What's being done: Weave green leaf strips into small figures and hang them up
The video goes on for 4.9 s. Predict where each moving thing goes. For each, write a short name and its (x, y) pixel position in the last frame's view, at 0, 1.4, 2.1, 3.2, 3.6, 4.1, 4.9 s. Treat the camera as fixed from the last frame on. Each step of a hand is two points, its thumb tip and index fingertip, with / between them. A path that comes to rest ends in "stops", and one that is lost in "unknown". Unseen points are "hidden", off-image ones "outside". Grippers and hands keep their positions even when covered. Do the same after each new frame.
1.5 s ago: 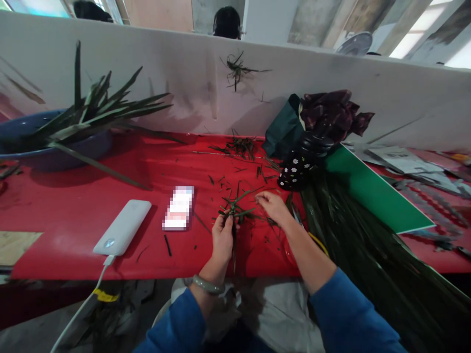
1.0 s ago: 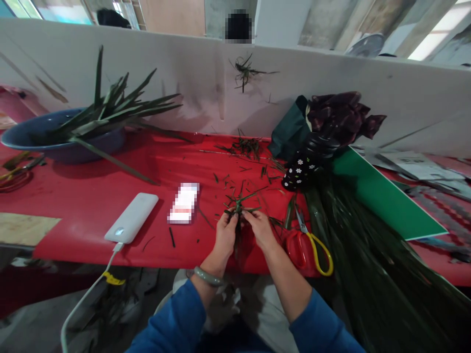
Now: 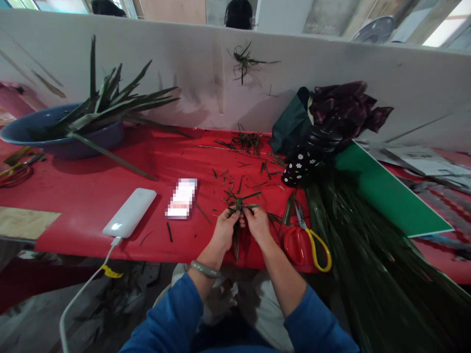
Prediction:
woven green leaf figure: (239, 205) (240, 203) (238, 204) (238, 207) (240, 206) (237, 202) (250, 206)
left hand: (241, 212)/(241, 211) (238, 213)/(240, 206) (238, 214)/(240, 209) (233, 210)/(235, 209) (235, 210)/(236, 206) (241, 216)/(237, 202) (243, 215)/(247, 209)
right hand: (245, 208)/(240, 211) (244, 209)/(238, 209) (242, 211)/(237, 211) (245, 212)/(242, 212) (248, 211)/(245, 211) (238, 221)/(239, 209) (249, 216)/(243, 218)

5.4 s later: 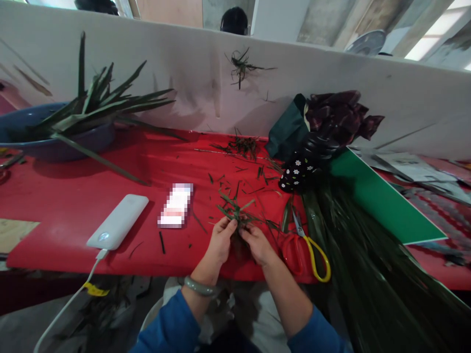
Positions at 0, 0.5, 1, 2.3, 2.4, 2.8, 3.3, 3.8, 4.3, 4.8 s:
left hand: (236, 221)/(238, 219) (240, 222)/(238, 215) (246, 225)/(245, 222) (248, 226)/(249, 218) (247, 225)/(248, 220) (243, 222)/(241, 222) stops
right hand: (239, 229)/(235, 228) (247, 224)/(242, 220) (250, 221)/(248, 219) (251, 219)/(253, 220) (251, 219)/(251, 221) (249, 219)/(248, 221) (248, 221)/(246, 217) (248, 221)/(247, 218) (246, 226)/(244, 219) (247, 224)/(248, 220)

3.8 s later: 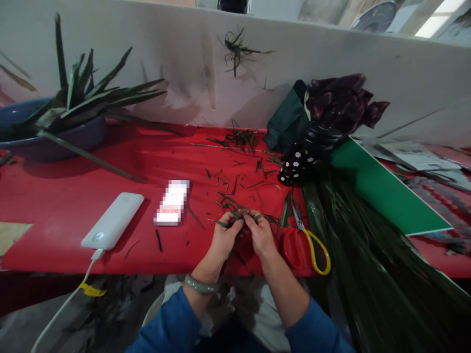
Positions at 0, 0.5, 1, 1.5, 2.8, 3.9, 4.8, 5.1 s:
left hand: (244, 220)/(243, 218) (240, 219)/(240, 218) (243, 221)/(240, 216) (255, 234)/(246, 217) (243, 218)/(243, 215) (234, 214)/(232, 211) (235, 216)/(236, 223) (230, 215)/(229, 225)
right hand: (246, 217)/(245, 213) (244, 222)/(242, 215) (245, 220)/(246, 215) (249, 218)/(251, 215) (252, 215)/(249, 214) (239, 225)/(241, 221) (239, 221)/(235, 220) (238, 223)/(235, 220)

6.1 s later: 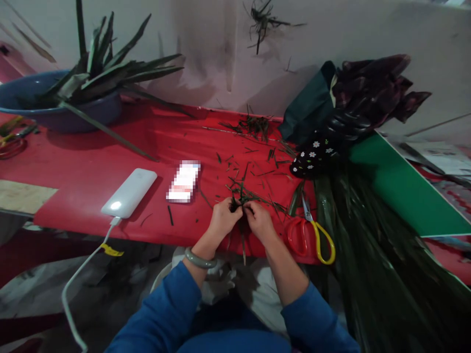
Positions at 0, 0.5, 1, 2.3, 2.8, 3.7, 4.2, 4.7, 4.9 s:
left hand: (239, 209)/(241, 205) (238, 201)/(241, 202) (235, 199)/(233, 208) (242, 207)/(247, 200) (242, 203)/(244, 201) (238, 198)/(235, 211) (239, 203)/(241, 207) stops
right hand: (246, 209)/(241, 209) (245, 208)/(241, 206) (244, 209)/(241, 210) (247, 206)/(245, 201) (248, 206)/(244, 204) (245, 208)/(242, 207) (247, 207)/(243, 206) (265, 201)/(261, 197) (264, 201)/(259, 198)

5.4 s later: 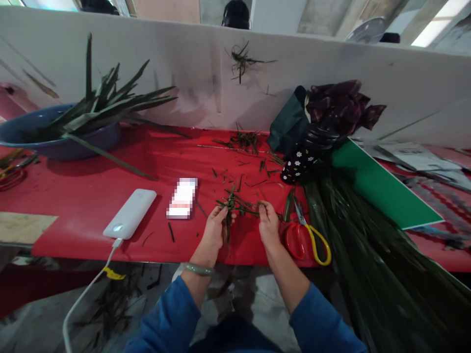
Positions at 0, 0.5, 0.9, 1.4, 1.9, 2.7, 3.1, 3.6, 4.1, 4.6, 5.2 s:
woven green leaf figure: (232, 202) (250, 211) (260, 193) (245, 200) stops
short green leaf piece: (288, 206) (288, 206) (288, 206) (288, 206) (288, 206) (288, 206) (287, 209) (285, 206) (256, 209) (274, 224) (269, 230)
left hand: (229, 209)/(226, 208) (243, 216)/(247, 215) (243, 219)/(241, 210) (234, 223)/(238, 217) (240, 224)/(244, 219) (245, 225)/(248, 223) (245, 224)/(250, 222) (245, 225)/(249, 222) (252, 222)/(257, 217) (270, 239)/(267, 248) (271, 237)/(272, 242)
right hand: (261, 206)/(257, 203) (247, 217)/(242, 209) (260, 192)/(259, 196) (267, 194)/(268, 192) (273, 193)/(272, 194) (279, 182)/(276, 177) (286, 201)/(291, 196) (287, 203)/(286, 194) (262, 206)/(265, 196) (274, 214)/(273, 221) (305, 243)/(309, 229)

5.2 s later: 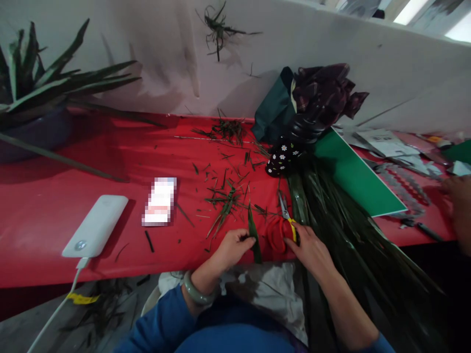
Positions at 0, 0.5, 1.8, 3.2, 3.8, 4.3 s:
red and yellow scissors: (286, 222) (300, 234) (302, 267) (277, 224) stops
short green leaf piece: (253, 234) (246, 225) (257, 226) (246, 227) (235, 228) (226, 216)
left hand: (255, 240)/(256, 244) (248, 226)/(248, 226) (260, 232)/(261, 231) (248, 225)/(248, 226) (231, 233)/(231, 235) (233, 224)/(233, 232)
right hand: (287, 238)/(291, 224) (299, 244)/(303, 225) (294, 272)/(290, 247) (272, 276)/(266, 266) (242, 226)/(245, 223) (240, 236)/(242, 236)

